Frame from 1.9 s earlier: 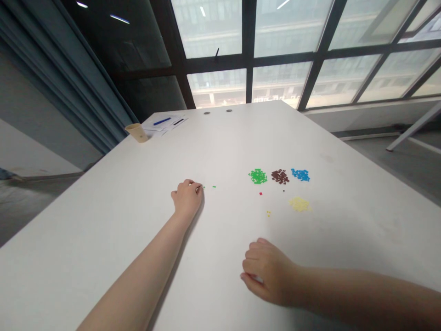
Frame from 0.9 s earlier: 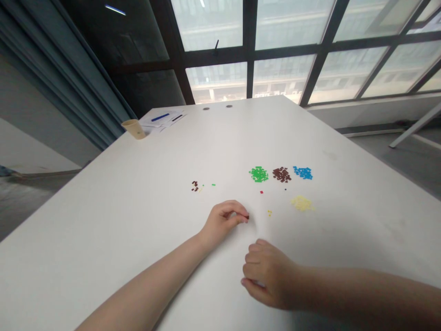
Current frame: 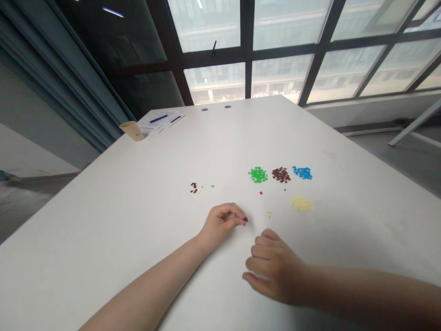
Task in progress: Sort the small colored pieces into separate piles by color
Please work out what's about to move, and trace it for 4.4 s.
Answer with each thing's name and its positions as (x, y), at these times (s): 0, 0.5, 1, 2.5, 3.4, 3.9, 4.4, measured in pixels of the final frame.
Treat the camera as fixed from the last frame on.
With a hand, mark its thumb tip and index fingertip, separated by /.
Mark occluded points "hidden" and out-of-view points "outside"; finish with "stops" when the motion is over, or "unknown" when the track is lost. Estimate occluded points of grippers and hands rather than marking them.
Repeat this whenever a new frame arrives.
small brown piece: (246, 220) (249, 229) (268, 194) hidden hidden hidden hidden
small brown piece: hidden hidden hidden hidden hidden (209, 188) (249, 226)
left hand: (247, 221)/(241, 221) (251, 232)/(247, 231) (251, 227)/(244, 221) (187, 191)/(190, 190) (196, 192)/(193, 190) (210, 191)/(212, 190) (254, 233)/(246, 226)
right hand: (247, 274)/(257, 274) (258, 233)/(254, 230) (273, 196)/(271, 196) (255, 268)/(265, 272) stops

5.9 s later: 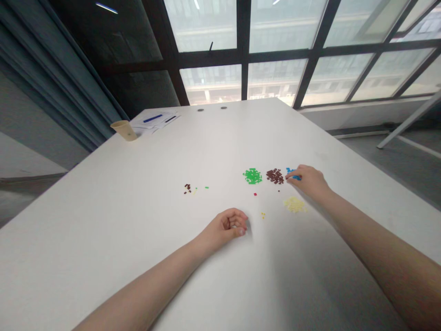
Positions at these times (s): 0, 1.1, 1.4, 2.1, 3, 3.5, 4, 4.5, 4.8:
left hand: (247, 232)/(246, 221) (236, 209)/(237, 211) (181, 185)/(187, 178) (188, 185)/(192, 182) (184, 188)/(188, 186) (183, 187)/(188, 185) (188, 185)/(190, 183) (243, 216)/(243, 214) (245, 221)/(242, 219)
right hand: (289, 178)/(287, 179) (284, 181)/(282, 183) (260, 226)/(264, 232) (259, 230)/(263, 235) (258, 232)/(263, 237) (258, 233)/(262, 238) stops

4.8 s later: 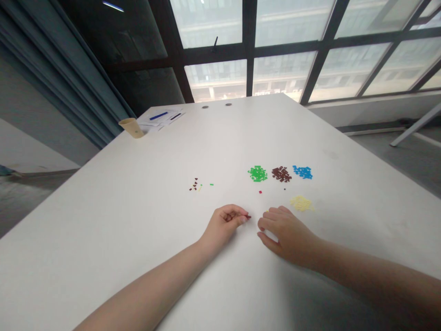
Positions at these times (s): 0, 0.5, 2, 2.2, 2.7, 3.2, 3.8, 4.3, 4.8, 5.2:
small brown piece: (249, 217) (253, 225) hidden hidden hidden hidden hidden hidden hidden hidden
small brown piece: (196, 179) (196, 179) (196, 179) (196, 179) (192, 180) (246, 209) (250, 223) (253, 222) (256, 222) hidden
left hand: (250, 218)/(246, 216) (254, 227)/(251, 226) (193, 172)/(198, 169) (184, 181)/(193, 175) (191, 183)/(195, 182) (245, 210)/(245, 206) (251, 225)/(252, 222) (256, 228)/(257, 230) (256, 228)/(261, 219) (258, 223)/(259, 218)
right hand: (261, 233)/(265, 236) (260, 228)/(256, 225) (283, 182)/(281, 185) (268, 211)/(268, 215) (263, 224)/(266, 231) (262, 226)/(264, 232) (262, 227)/(264, 233) (261, 237)/(253, 233) (262, 224)/(259, 226) (276, 176)/(275, 179)

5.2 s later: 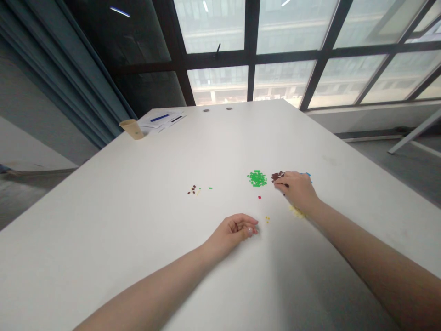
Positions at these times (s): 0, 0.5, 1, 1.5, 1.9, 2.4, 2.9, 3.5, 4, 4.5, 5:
small brown piece: (194, 187) (194, 187) (194, 187) (205, 188) (213, 189) (223, 190) (248, 218) (257, 225) (275, 185) (273, 187) (277, 187)
left hand: (257, 230)/(258, 224) (254, 228)/(255, 224) (251, 223)/(252, 222) (192, 186)/(198, 183) (195, 188)/(197, 188) (222, 190)/(222, 189) (245, 219)/(248, 213) (252, 231)/(255, 222) (255, 229)/(258, 226) (252, 225)/(255, 224) (252, 225)/(255, 224)
right hand: (276, 182)/(275, 184) (280, 179)/(276, 181) (281, 180)/(276, 182) (257, 268)/(265, 274) (257, 265)/(265, 271) (257, 264)/(264, 270) (256, 263)/(264, 269) (262, 224)/(256, 222) (277, 187)/(275, 187) (278, 188)/(272, 189) (279, 187)/(278, 190)

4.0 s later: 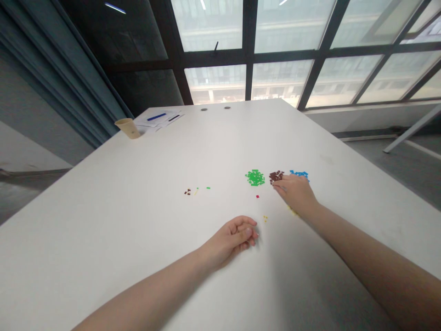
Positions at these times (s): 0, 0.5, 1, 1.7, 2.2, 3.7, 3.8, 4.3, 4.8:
small green oblong piece: (208, 188) (208, 188) (208, 188) hidden hidden (244, 225) (243, 222) (246, 178) hidden
left hand: (252, 229)/(256, 226) (250, 225)/(253, 224) (250, 225)/(253, 224) (208, 193)/(214, 186) (214, 195)/(218, 192) (244, 223)/(244, 226) (241, 221)/(241, 217) (239, 219)/(239, 218) (233, 212)/(236, 211)
right hand: (275, 186)/(273, 187) (276, 188)/(270, 188) (277, 186)/(276, 190) (282, 190)/(278, 192) (264, 224)/(260, 226) (250, 225)/(248, 226) (251, 220)/(249, 221) (250, 178)/(250, 181) (253, 178)/(252, 182)

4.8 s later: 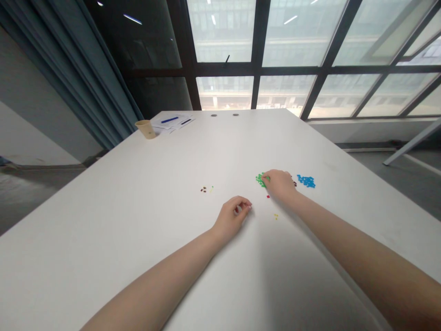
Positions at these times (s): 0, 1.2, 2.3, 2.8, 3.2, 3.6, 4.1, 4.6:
tiny green piece: (213, 187) (250, 196) (259, 213) (258, 180) hidden hidden hidden hidden
small pale yellow piece: (211, 190) (211, 190) (211, 190) (211, 190) (211, 190) (220, 194) (234, 200) (251, 208)
left hand: (249, 206)/(252, 206) (250, 196)/(250, 196) (260, 213)/(262, 216) (255, 204)/(259, 210) (254, 202)/(257, 209) (217, 190)/(217, 188) (219, 190)/(221, 191) (255, 206)/(252, 204)
right hand: (265, 178)/(263, 183) (262, 221)/(265, 228) (265, 215)/(260, 214) (261, 180)/(259, 182) (262, 179)/(260, 181) (262, 221)/(267, 230) (260, 242)/(267, 249) (260, 247)/(265, 254)

